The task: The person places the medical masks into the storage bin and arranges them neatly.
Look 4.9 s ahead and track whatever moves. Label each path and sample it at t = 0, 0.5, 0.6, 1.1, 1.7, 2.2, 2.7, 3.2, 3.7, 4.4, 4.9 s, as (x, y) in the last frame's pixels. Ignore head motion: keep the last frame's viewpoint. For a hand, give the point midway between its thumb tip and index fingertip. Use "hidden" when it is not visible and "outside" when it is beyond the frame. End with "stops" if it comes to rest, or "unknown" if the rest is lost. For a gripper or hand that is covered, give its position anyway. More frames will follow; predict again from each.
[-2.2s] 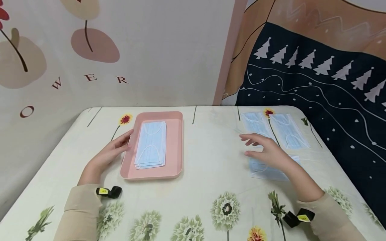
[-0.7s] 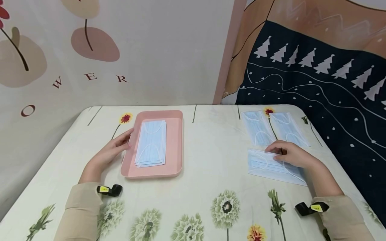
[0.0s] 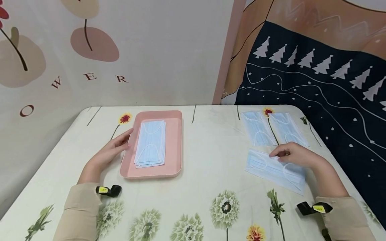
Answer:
light blue medical mask: (276, 171) (276, 164) (274, 162) (270, 150) (258, 140) (242, 131) (221, 128) (197, 125) (175, 127) (159, 129) (152, 133)
right hand: (270, 159) (272, 151) (272, 149) (270, 140) (261, 131) (246, 125) (222, 122) (198, 119) (176, 120) (159, 122) (154, 125)

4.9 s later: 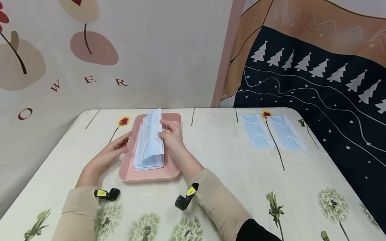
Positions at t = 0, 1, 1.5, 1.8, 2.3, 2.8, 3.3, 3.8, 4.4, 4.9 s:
light blue medical mask: (151, 136) (149, 142) stops
right hand: (153, 128) (152, 134) (154, 138) (154, 139) (153, 136) (150, 135) (164, 133) (189, 129) (216, 127) (236, 118)

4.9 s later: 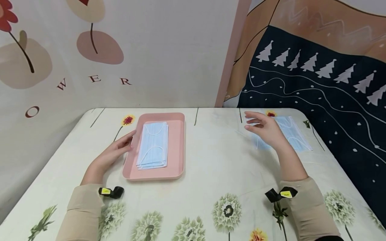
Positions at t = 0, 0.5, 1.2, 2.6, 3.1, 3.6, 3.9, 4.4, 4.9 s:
light blue medical mask: (261, 136) (261, 136) (261, 136) (261, 132) (260, 132) (256, 124) (254, 120) (251, 118) (243, 117)
right hand: (240, 119) (260, 117) (265, 126) (263, 130) (263, 129) (260, 122) (259, 117) (253, 114) (244, 112)

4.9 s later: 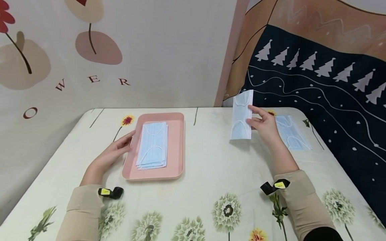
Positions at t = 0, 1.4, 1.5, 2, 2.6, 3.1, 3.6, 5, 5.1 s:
light blue medical mask: (242, 116) (190, 119) (188, 119) (168, 126) (153, 134) (149, 139) (150, 141) stops
right hand: (243, 112) (192, 115) (189, 116) (167, 122) (152, 128) (147, 132) (151, 135) (155, 139) (155, 139)

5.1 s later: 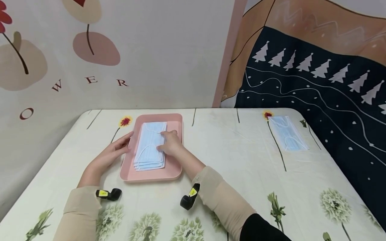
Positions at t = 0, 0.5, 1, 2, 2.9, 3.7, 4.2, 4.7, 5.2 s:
right hand: (153, 140) (155, 135) (172, 131) (234, 123) (276, 117) (293, 126) (291, 129) stops

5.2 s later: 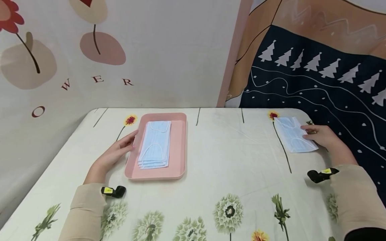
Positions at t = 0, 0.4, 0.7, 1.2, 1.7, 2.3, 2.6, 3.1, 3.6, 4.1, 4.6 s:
light blue medical mask: (296, 135) (296, 135) (296, 132) (295, 127) (290, 124) (279, 121) (269, 121) (246, 121) (216, 122) (190, 125) (172, 127)
right hand: (298, 132) (300, 131) (301, 129) (303, 126) (300, 123) (288, 121) (278, 120) (253, 119) (222, 120) (195, 122) (177, 125)

